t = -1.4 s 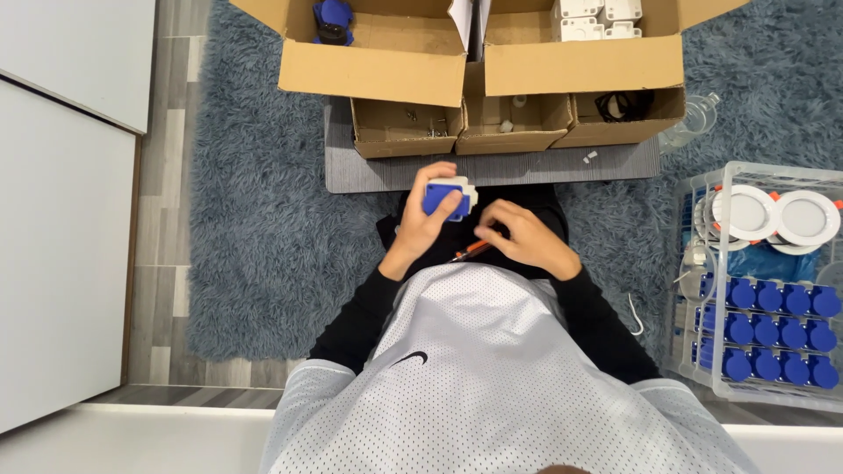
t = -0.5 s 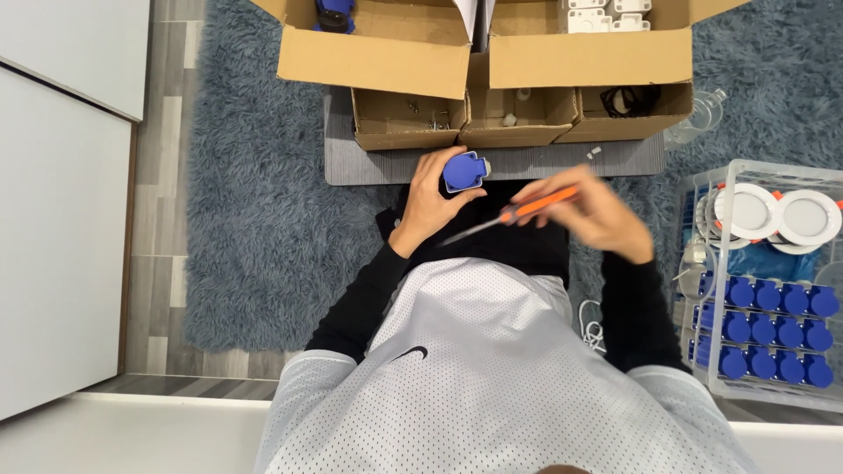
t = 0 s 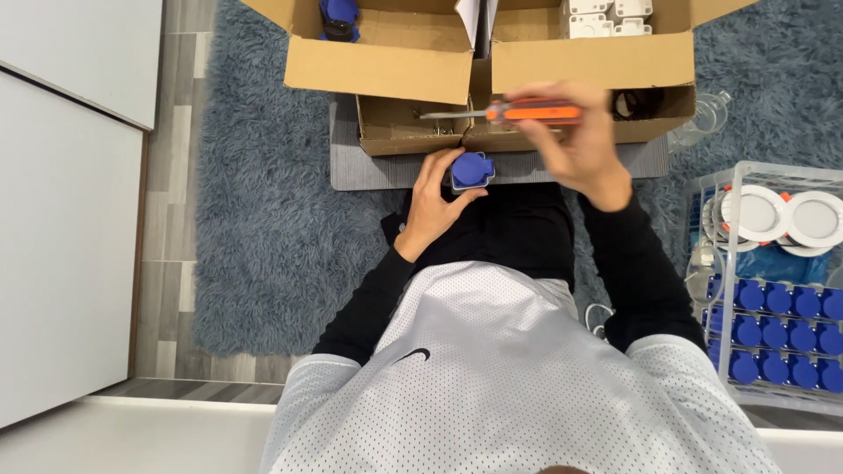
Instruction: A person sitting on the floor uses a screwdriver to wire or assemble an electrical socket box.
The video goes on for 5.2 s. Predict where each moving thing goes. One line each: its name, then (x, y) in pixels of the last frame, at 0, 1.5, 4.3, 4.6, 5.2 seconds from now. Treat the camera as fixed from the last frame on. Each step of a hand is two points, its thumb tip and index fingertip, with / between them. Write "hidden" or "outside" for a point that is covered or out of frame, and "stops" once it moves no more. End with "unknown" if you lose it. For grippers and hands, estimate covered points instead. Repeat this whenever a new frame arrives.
orange-handled screwdriver: (507, 113) (527, 90) hidden (515, 83) (509, 87)
left hand: (487, 193)/(462, 149) (417, 119)/(415, 99) (489, 179)/(479, 157) stops
right hand: (520, 120)/(546, 87) (554, 84)/(591, 58) unknown

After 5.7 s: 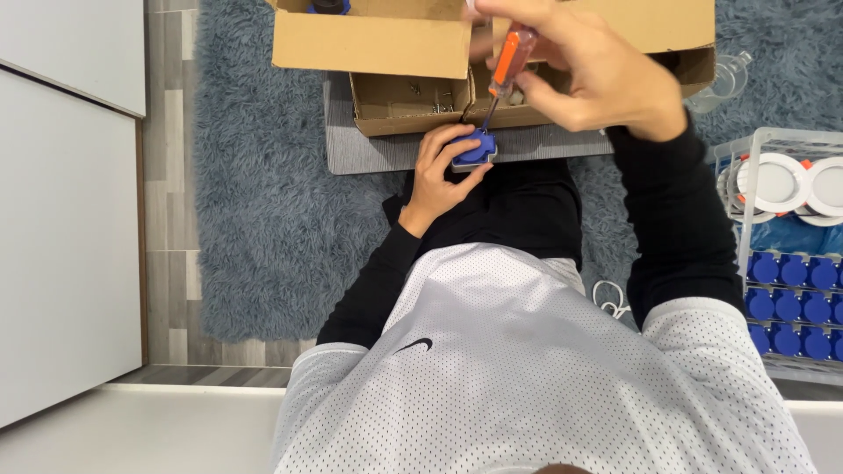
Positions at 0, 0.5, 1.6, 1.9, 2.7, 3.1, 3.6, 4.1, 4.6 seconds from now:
orange-handled screwdriver: (504, 76) (511, 62) (509, 64) (505, 67) (508, 79) (504, 67) (506, 82) (520, 88) (560, 58)
right hand: (525, 78)/(488, 5) (459, 69)/outside (468, 63)/outside (524, 69)/outside (517, 80)/(487, 4) (464, 71)/(485, 8) (517, 92)/(489, 28) (503, 88)/(518, 23) (553, 44)/outside

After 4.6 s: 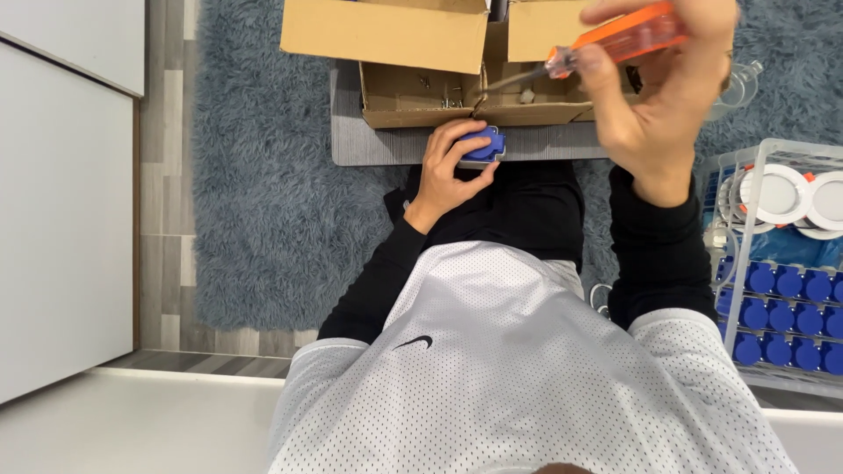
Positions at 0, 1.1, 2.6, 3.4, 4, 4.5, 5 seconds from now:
orange-handled screwdriver: (586, 55) (517, 67) (602, 93) (610, 115) (557, 117) (540, 119) (544, 117)
small metal screw: hidden (451, 109) (420, 116) (505, 156) (497, 153) stops
left hand: (495, 163)/(489, 141) (456, 134)/(446, 118) (419, 127)/(405, 119) (503, 178)/(498, 146) (501, 161)/(491, 137) stops
right hand: (578, 40)/outside (519, 63)/(546, 14) (655, 88)/(732, 50) (630, 107)/(708, 81) (565, 121)/(607, 67) (543, 124)/(572, 70) (556, 126)/(569, 67)

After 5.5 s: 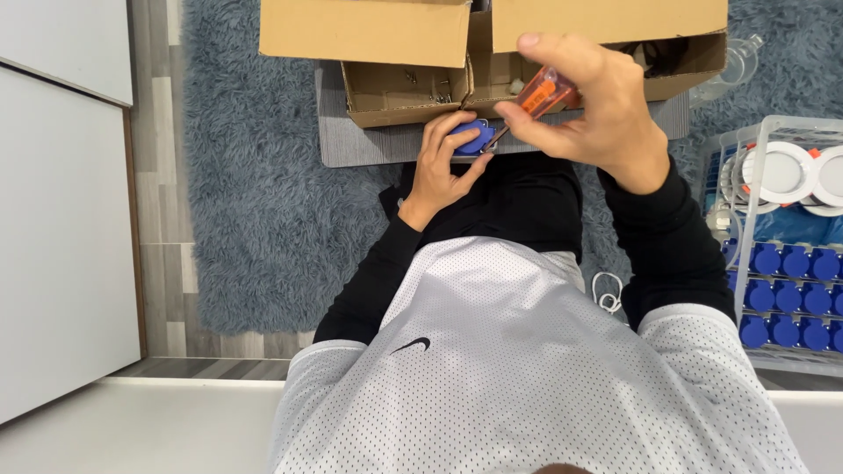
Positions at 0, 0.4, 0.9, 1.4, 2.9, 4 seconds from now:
orange-handled screwdriver: (529, 104) (519, 105) (530, 102) (518, 110) (513, 115) (511, 115)
right hand: (501, 103)/(525, 43) (528, 119)/(508, 46) (469, 104)/(523, 39) (515, 132)/(511, 53) (534, 129)/(493, 60) (486, 129)/(489, 68)

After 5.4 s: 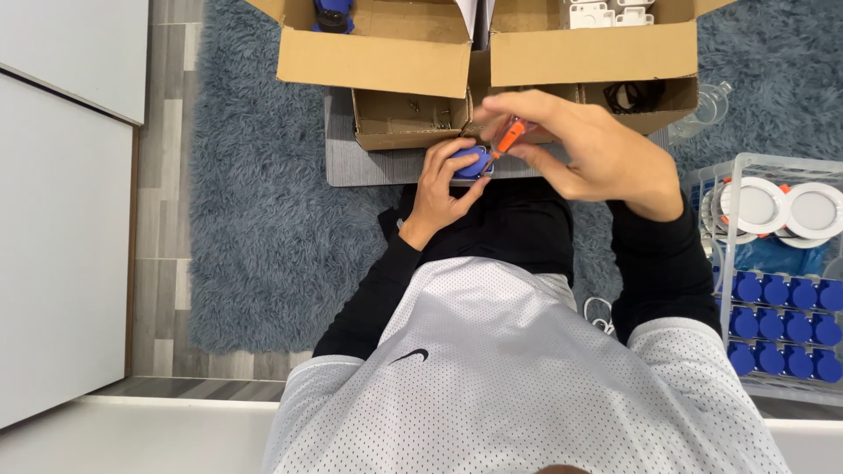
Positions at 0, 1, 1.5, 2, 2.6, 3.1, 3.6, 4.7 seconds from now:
orange-handled screwdriver: (506, 144) (502, 94) (481, 107) (497, 105) (530, 103) (546, 107) (573, 128) (424, 128)
small metal screw: hidden hidden hidden (423, 132) (409, 121) (408, 124) (441, 158) (467, 163)
left hand: (488, 180)/(478, 155) (487, 180)/(475, 157) (490, 176)/(481, 152) (474, 166)/(461, 142) (409, 128)/(411, 110) (411, 133)/(405, 121) (447, 169)/(444, 155) (442, 135)/(391, 97)
right hand: (518, 152)/(491, 97) (519, 98)/(556, 56) (485, 112)/(500, 77) (513, 105)/(542, 62) (562, 102)/(611, 67) (586, 104)/(635, 72) (598, 118)/(668, 73) (476, 174)/(490, 152)

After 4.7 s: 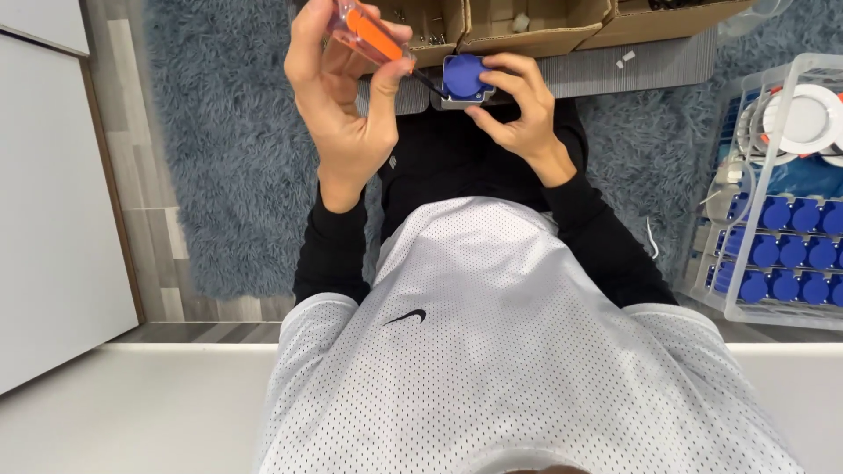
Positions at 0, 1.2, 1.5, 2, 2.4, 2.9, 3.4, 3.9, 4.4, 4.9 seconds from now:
orange-handled screwdriver: (386, 50) (412, 34) (416, 33) (416, 35) (419, 32) (422, 32) (432, 37) (435, 39) (427, 42) (438, 50)
left hand: (413, 59)/(330, 8) (409, 25)/outside (406, 14)/outside (404, 20)/outside (429, 29)/outside (433, 22)/outside (427, 23)/outside (422, 27)/outside (436, 40)/outside (437, 44)/outside

